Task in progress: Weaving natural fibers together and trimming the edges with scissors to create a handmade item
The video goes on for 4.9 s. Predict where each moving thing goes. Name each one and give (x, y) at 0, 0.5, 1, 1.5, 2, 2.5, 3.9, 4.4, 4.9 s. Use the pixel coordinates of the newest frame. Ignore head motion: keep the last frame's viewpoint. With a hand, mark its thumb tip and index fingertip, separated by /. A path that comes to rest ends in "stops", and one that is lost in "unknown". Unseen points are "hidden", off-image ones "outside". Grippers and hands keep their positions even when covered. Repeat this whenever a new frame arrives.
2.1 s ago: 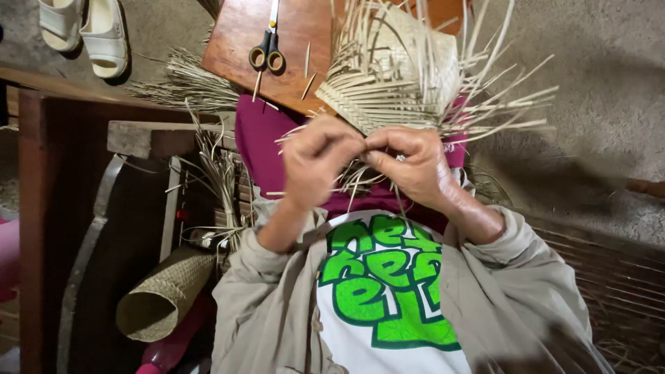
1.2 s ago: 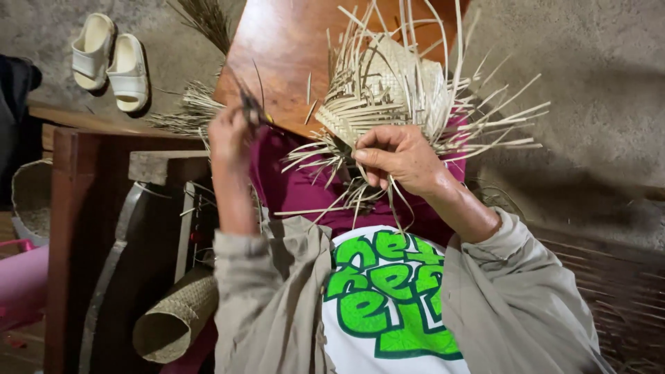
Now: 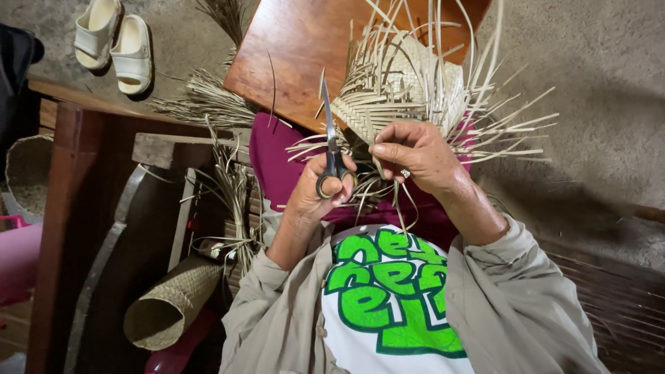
black-handled scissors: (332, 148) (337, 162) (333, 166) (345, 166) (343, 161) (357, 170) (285, 48) (295, 43) (360, 147)
left hand: (341, 186)/(350, 163) (325, 205)/(367, 175) (339, 211)/(357, 189) (363, 209)/(369, 182) (362, 199)/(357, 169) (369, 203)/(363, 172) (282, 71)/(273, 65) (294, 65)/(283, 59) (350, 173)/(338, 150)
right hand: (377, 148)/(378, 146) (375, 144)/(377, 143) (377, 143)/(381, 142) (381, 145)/(384, 144) (382, 143)/(384, 142) (370, 148)/(370, 145) (424, 175)/(420, 166) (416, 162)/(414, 147) (379, 165)/(379, 140)

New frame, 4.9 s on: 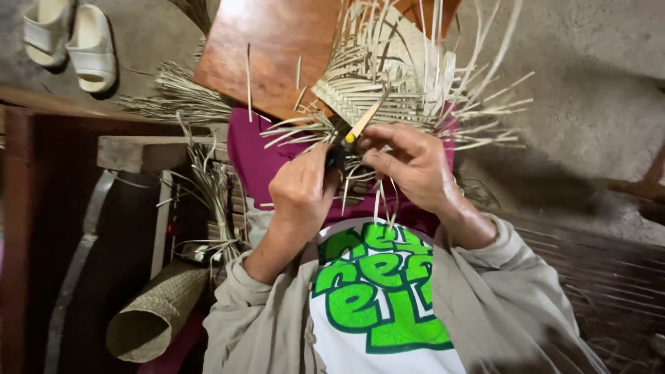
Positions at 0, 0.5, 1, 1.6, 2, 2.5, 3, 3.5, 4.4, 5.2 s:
black-handled scissors: (350, 138) (390, 153) (386, 155) (368, 148) (369, 139) (343, 157) (343, 165) (352, 154) (360, 153) (361, 154)
left hand: (339, 165)/(326, 142) (370, 171)/(368, 155) (366, 170)/(361, 152) (363, 175)/(351, 144) (339, 176)/(339, 160) (336, 148)/(339, 153) (338, 149)/(349, 159) (350, 166)/(353, 163) (363, 193)/(358, 186) (356, 193)/(354, 185)
right hand: (369, 156)/(369, 131) (416, 129)/(410, 127) (412, 133)/(408, 128) (365, 170)/(368, 158) (370, 157)/(371, 141) (378, 177)/(372, 167) (380, 187)/(371, 176) (385, 177)/(379, 168) (375, 185)/(372, 178) (381, 186)/(375, 182)

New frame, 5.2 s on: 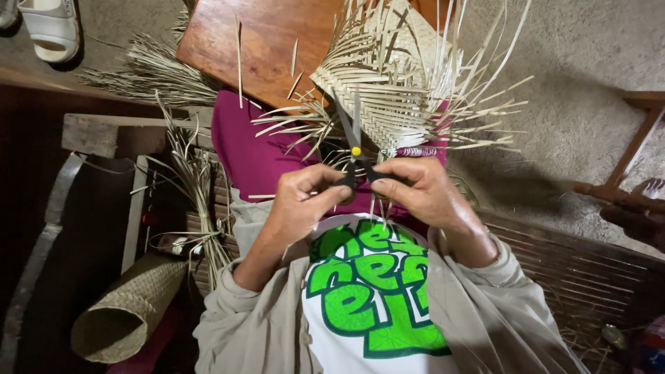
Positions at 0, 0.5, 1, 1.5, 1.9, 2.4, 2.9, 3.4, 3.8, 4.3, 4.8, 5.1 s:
black-handled scissors: (356, 153) (337, 161) (312, 156) (242, 31) (264, 35) stops
unfinished woven straw piece: (382, 83) (382, 83) (382, 83) (382, 83) (385, 79) (380, 87) (372, 88) (371, 88) (367, 88) (365, 88) (367, 90) (355, 80)
left hand: (349, 193)/(348, 184) (307, 155)/(311, 144) (317, 161)/(311, 148) (239, 30)/(233, 28) (285, 60)/(290, 67) (363, 165)/(365, 161) (348, 158)/(342, 160) (344, 174)/(346, 170) (345, 160)/(341, 158) (346, 154)/(342, 152) (345, 146)/(338, 131) (348, 155)/(340, 146)
right hand: (376, 186)/(369, 181) (360, 192)/(355, 187) (332, 188)/(327, 181) (414, 161)/(412, 152) (403, 146)/(402, 134) (388, 152)/(381, 141) (380, 153)/(376, 145) (380, 150)/(373, 145) (376, 153)/(370, 146) (373, 154)/(368, 148) (375, 151)/(362, 142) (374, 147)/(353, 130)

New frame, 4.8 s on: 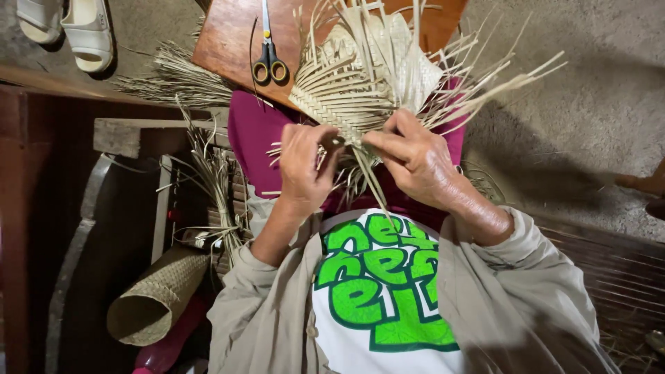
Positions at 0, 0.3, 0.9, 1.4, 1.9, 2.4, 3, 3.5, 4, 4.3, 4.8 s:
unfinished woven straw piece: (366, 85) (355, 76) (353, 78) (356, 77) (354, 80) (353, 83) (361, 84) stops
left hand: (345, 143)/(338, 128) (352, 152)/(344, 143) (342, 132)/(338, 148) (359, 138)/(346, 129) (328, 122)/(331, 150) (329, 124)/(325, 157) (342, 127)/(334, 153) (335, 142)/(327, 117) (346, 149)/(341, 140) (349, 140)/(345, 139) (345, 144)/(341, 142)
right hand: (377, 147)/(362, 138) (377, 143)/(353, 127) (410, 151)/(380, 132) (424, 155)/(402, 137) (382, 155)/(365, 141) (379, 144)/(359, 135) (384, 142)/(364, 134) (382, 142)/(372, 134) (378, 147)/(369, 140) (377, 145)/(369, 139) (373, 145)/(370, 142)

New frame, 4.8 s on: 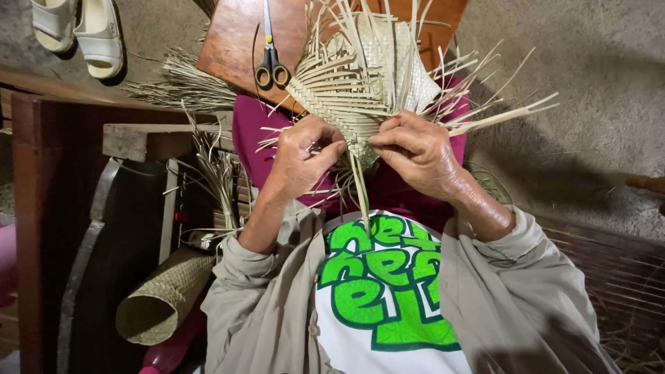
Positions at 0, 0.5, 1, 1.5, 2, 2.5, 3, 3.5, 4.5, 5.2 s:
unfinished woven straw piece: (364, 83) (363, 83) (359, 81) (354, 79) (352, 75) (362, 84) (366, 85) stops
left hand: (345, 145)/(341, 143) (354, 140)/(344, 136) (368, 147)/(350, 131) (345, 128)/(339, 142) (343, 120)/(335, 135) (340, 132)/(346, 143) (342, 134)/(349, 152) (353, 133)/(357, 141) (349, 153)/(346, 150) (344, 149)/(344, 149)
right hand: (374, 146)/(370, 143) (371, 148)/(365, 143) (368, 141)/(357, 132) (390, 145)/(364, 131) (427, 152)/(402, 136) (387, 145)/(365, 135) (384, 145)/(362, 141) (381, 149)/(372, 147) (372, 145)/(371, 142) (374, 149)/(375, 146)

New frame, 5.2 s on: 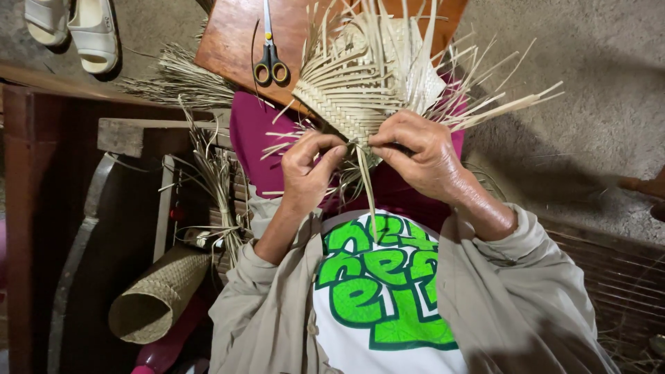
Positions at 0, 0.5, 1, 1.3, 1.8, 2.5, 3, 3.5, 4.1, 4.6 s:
unfinished woven straw piece: (369, 83) (364, 84) (348, 77) (355, 77) (355, 80) (358, 80) (357, 81) (355, 82) (357, 83) (366, 79)
left hand: (343, 148)/(343, 148) (342, 145)/(337, 137) (348, 145)/(350, 150) (354, 136)/(348, 139) (334, 135)/(334, 120) (330, 121)/(333, 129) (338, 129)/(340, 142) (332, 124)/(335, 142) (339, 127)/(336, 148) (349, 135)/(354, 143)
right hand: (373, 147)/(374, 144) (389, 149)/(367, 140) (365, 145)/(341, 131) (388, 150)/(362, 135) (411, 150)/(390, 137) (444, 165)/(423, 147) (431, 167)/(425, 165) (382, 140)/(358, 131) (377, 143)/(361, 139) (378, 142)/(369, 135)

